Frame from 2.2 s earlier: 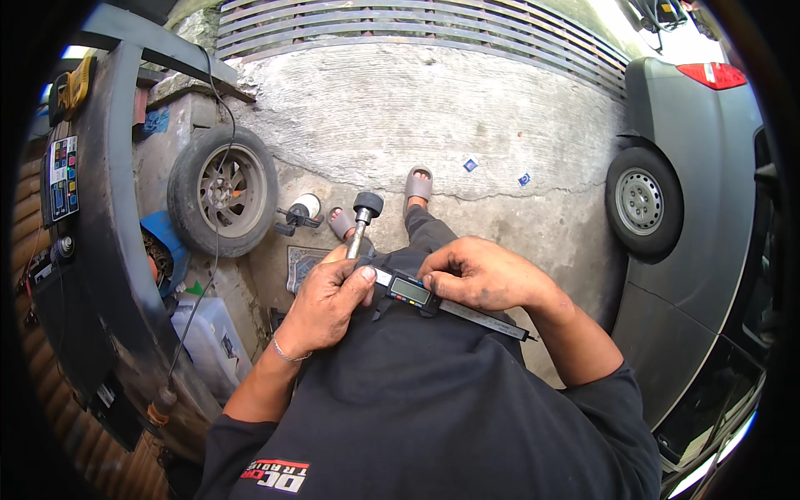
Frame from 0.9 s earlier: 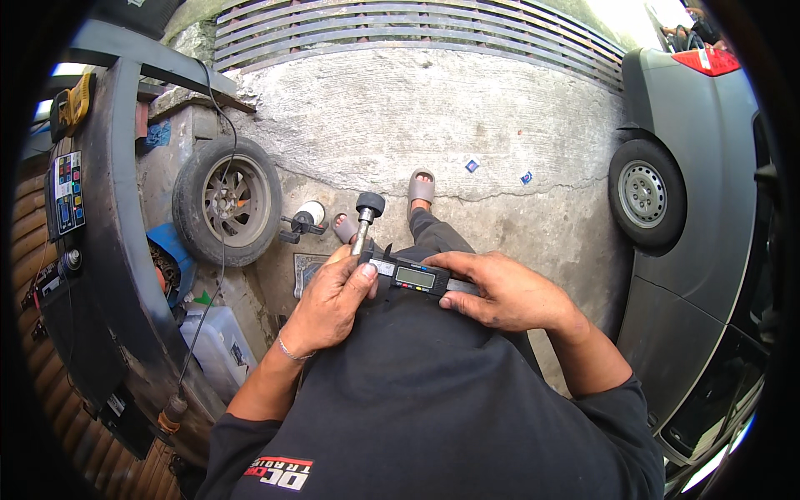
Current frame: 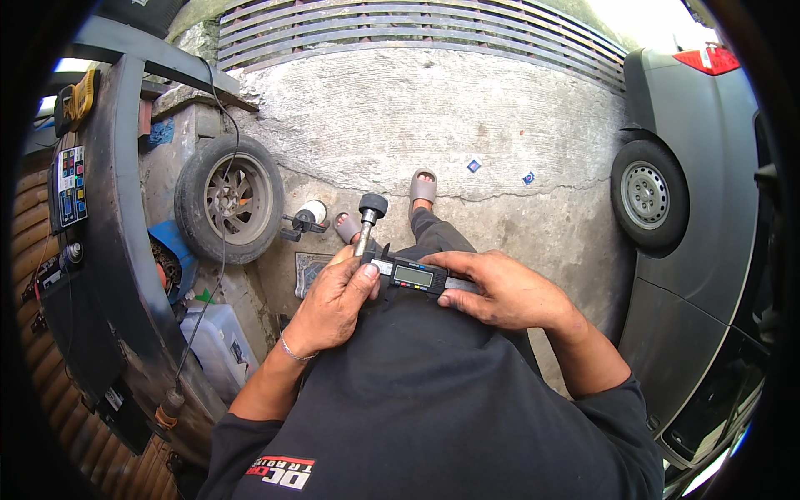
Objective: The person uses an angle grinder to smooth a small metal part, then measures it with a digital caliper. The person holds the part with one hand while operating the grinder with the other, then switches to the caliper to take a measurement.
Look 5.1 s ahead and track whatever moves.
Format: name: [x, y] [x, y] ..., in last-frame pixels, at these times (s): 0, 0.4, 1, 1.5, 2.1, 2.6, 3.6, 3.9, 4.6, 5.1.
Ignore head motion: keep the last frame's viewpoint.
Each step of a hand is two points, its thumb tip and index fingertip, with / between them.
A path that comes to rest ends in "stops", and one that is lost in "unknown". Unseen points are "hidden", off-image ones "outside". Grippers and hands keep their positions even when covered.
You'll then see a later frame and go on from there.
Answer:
black digital caliper: [430, 280] [429, 281] [426, 280] [425, 275] [424, 277] [425, 279] [425, 282] [424, 280] [417, 268] [401, 255]
metal shaft part with black round head: [366, 227] [367, 228] [364, 227] [359, 224] [359, 227] [362, 229] [365, 235] [365, 234] [357, 222] [332, 210]
left hand: [373, 263]/[371, 287] [374, 263]/[372, 288] [370, 264]/[368, 288] [368, 262]/[367, 289] [368, 267]/[368, 293] [372, 269]/[371, 294] [375, 272]/[375, 293] [376, 272]/[375, 296] [367, 260]/[366, 283] [344, 251]/[348, 271]
right hand: [444, 302]/[425, 263] [441, 301]/[424, 267] [441, 300]/[420, 260] [438, 297]/[419, 258] [437, 298]/[417, 259] [439, 299]/[419, 259] [439, 303]/[419, 262] [440, 301]/[415, 254] [436, 289]/[409, 241] [425, 278]/[392, 228]

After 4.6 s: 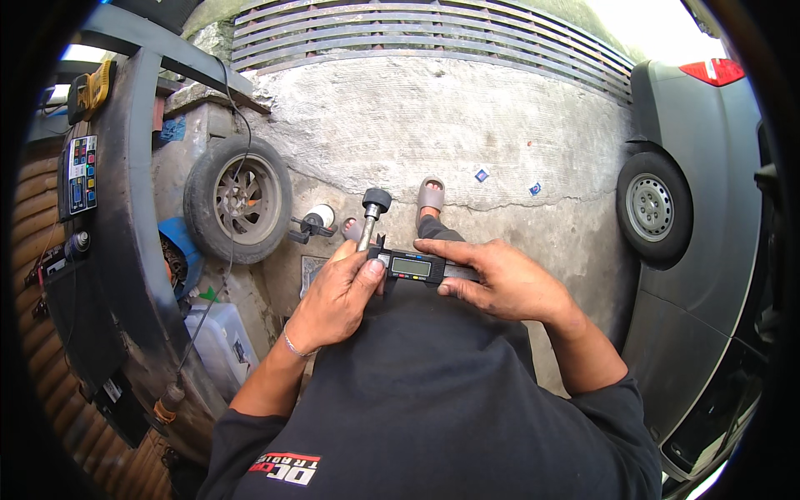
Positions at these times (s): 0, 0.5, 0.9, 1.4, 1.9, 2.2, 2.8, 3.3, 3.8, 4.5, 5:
black digital caliper: [428, 269] [412, 256] [401, 255] [396, 249] [397, 257] [392, 259] [393, 257] [389, 264] [392, 265] [399, 271] [404, 270]
metal shaft part with black round head: [370, 222] [347, 210] [340, 213] [338, 209] [337, 215] [331, 217] [337, 224] [339, 225] [341, 234] [349, 239] [350, 240]
left hand: [379, 260]/[376, 283] [357, 249]/[360, 270] [350, 252]/[357, 262] [339, 246]/[355, 262] [346, 256]/[350, 267] [344, 258]/[349, 268] [354, 263]/[360, 270] [377, 275]/[372, 263] [361, 274]/[370, 272] [351, 269]/[366, 279] [356, 270]/[378, 280]
right hand: [445, 290]/[420, 243] [435, 278]/[404, 229] [423, 279]/[392, 230] [417, 277]/[392, 225] [415, 264]/[398, 242] [423, 273]/[395, 242] [414, 280]/[400, 240] [408, 283]/[392, 244] [410, 284]/[390, 248] [405, 297]/[388, 246] [409, 297]/[409, 253]

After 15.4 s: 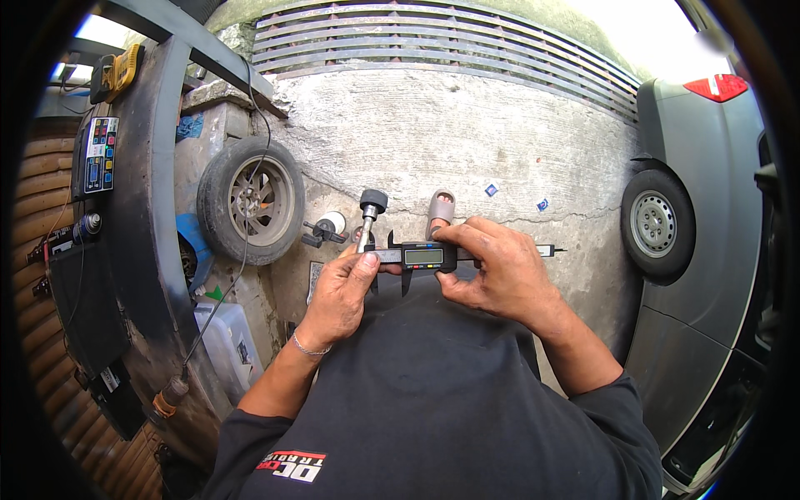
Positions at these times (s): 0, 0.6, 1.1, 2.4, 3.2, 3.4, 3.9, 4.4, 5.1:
black digital caliper: [432, 256] [432, 259] [432, 259] [402, 235] [268, 248] [251, 266] [244, 286] [261, 286] [269, 304]
metal shaft part with black round head: [368, 222] [368, 225] [368, 224] [301, 213] [236, 323] [224, 331] [236, 343] [256, 349] [270, 361]
left hand: [372, 253]/[396, 266] [372, 254]/[397, 270] [373, 255]/[397, 273] [300, 248]/[305, 236] [238, 342]/[231, 315] [233, 348]/[223, 326] [246, 356]/[233, 338] [266, 356]/[245, 331] [278, 367]/[254, 344]
right hand: [446, 278]/[443, 238] [447, 278]/[441, 238] [447, 281]/[444, 242] [463, 251]/[454, 239] [315, 264]/[311, 261] [285, 277]/[291, 272] [272, 269]/[285, 272] [295, 261]/[306, 264] [304, 284]/[311, 285]

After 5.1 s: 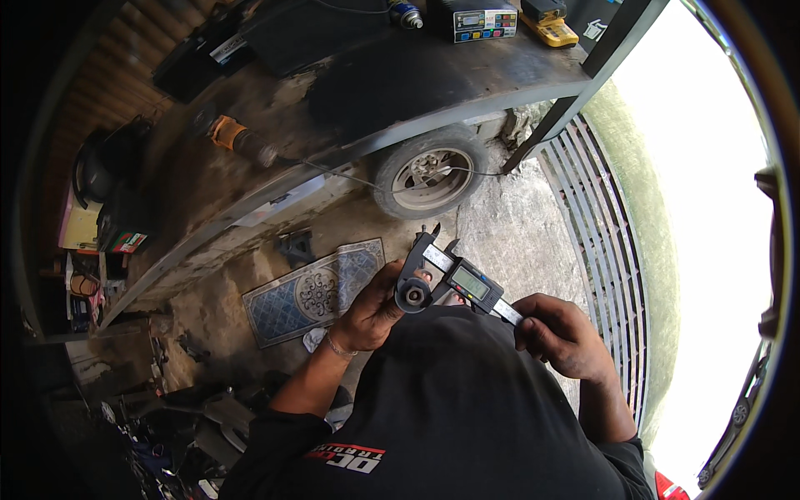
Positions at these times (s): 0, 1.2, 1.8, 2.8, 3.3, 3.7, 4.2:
black digital caliper: [475, 285] [462, 295] [462, 297] [472, 297] [517, 245] [489, 210] [366, 77]
metal shaft part with black round head: [412, 295] [398, 306] [398, 309] [410, 311] [409, 276] [378, 285] [309, 286]
left hand: [410, 305]/[423, 274] [402, 322]/[395, 257] [403, 323]/[396, 262] [414, 327]/[408, 266] [408, 296]/[407, 263] [375, 289]/[384, 282] [323, 296]/[309, 283]
right hand: [523, 320]/[508, 318] [510, 330]/[497, 327] [511, 331]/[498, 330] [521, 332]/[508, 332] [544, 293]/[531, 293] [521, 252]/[512, 256] [395, 107]/[396, 112]

